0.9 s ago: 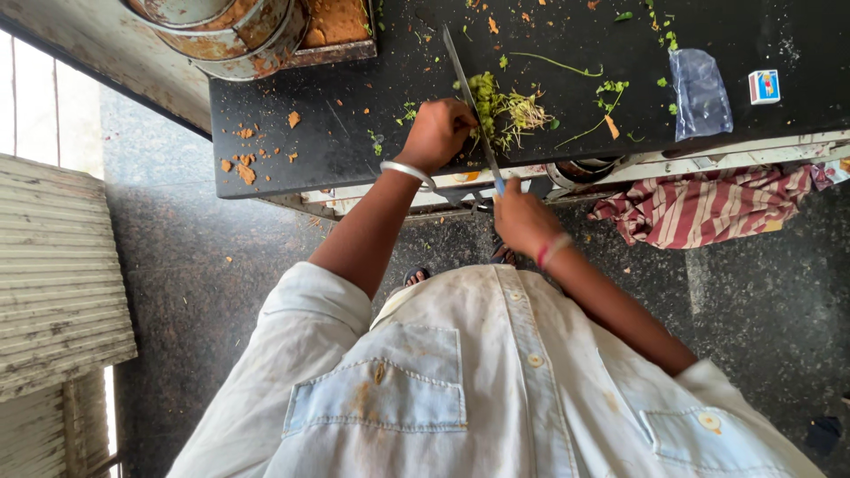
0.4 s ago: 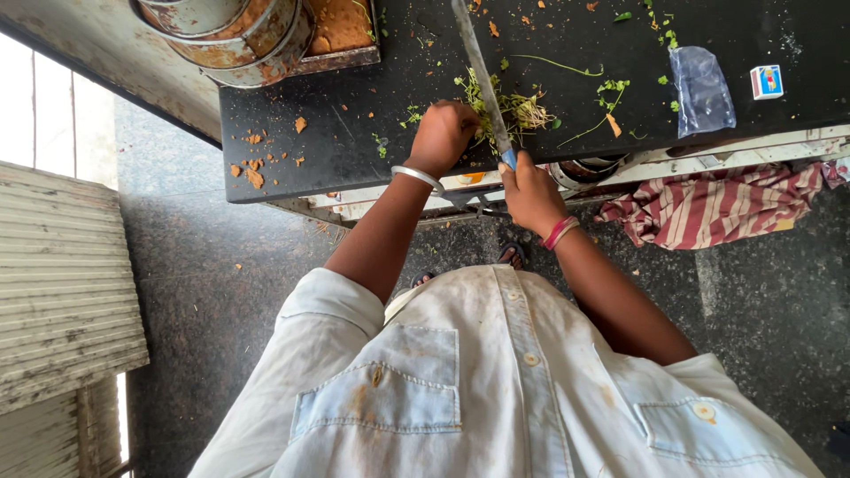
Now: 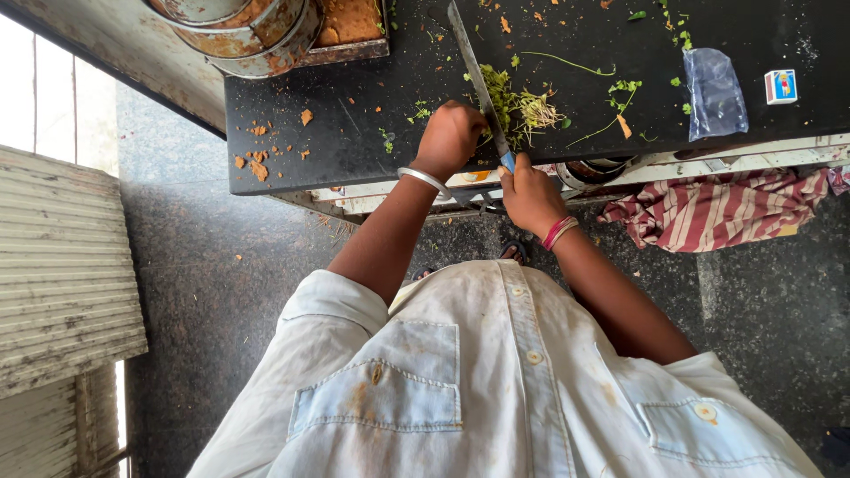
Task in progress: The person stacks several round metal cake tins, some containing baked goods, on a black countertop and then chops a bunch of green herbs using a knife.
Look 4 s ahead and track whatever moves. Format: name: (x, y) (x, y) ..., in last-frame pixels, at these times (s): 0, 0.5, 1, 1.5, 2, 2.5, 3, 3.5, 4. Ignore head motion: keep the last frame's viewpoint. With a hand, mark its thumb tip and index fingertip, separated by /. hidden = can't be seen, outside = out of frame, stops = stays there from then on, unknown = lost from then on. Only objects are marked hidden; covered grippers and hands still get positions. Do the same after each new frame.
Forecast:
long knife with blue handle: (483, 96) (483, 109) (478, 98) (490, 105) (497, 95) (627, 89) (739, 119) (807, 97) (751, 58)
bunch of green herbs: (509, 106) (508, 110) (507, 107) (507, 107) (510, 103) (500, 111) (500, 111) (500, 111) (452, 139)
left hand: (480, 127)/(483, 124) (479, 125)/(482, 124) (475, 130)/(483, 127) (477, 129)/(481, 127) (478, 130)/(481, 125) (455, 153)/(440, 142) (465, 187)/(461, 171) (495, 181)/(501, 168) (485, 164)/(479, 142)
right hand: (501, 172)/(517, 172) (512, 189)/(528, 185) (505, 182)/(524, 174) (519, 181)/(535, 177) (518, 183)/(533, 179) (608, 174)/(609, 181) (720, 175)/(703, 197) (738, 181)/(753, 187) (719, 154)/(751, 110)

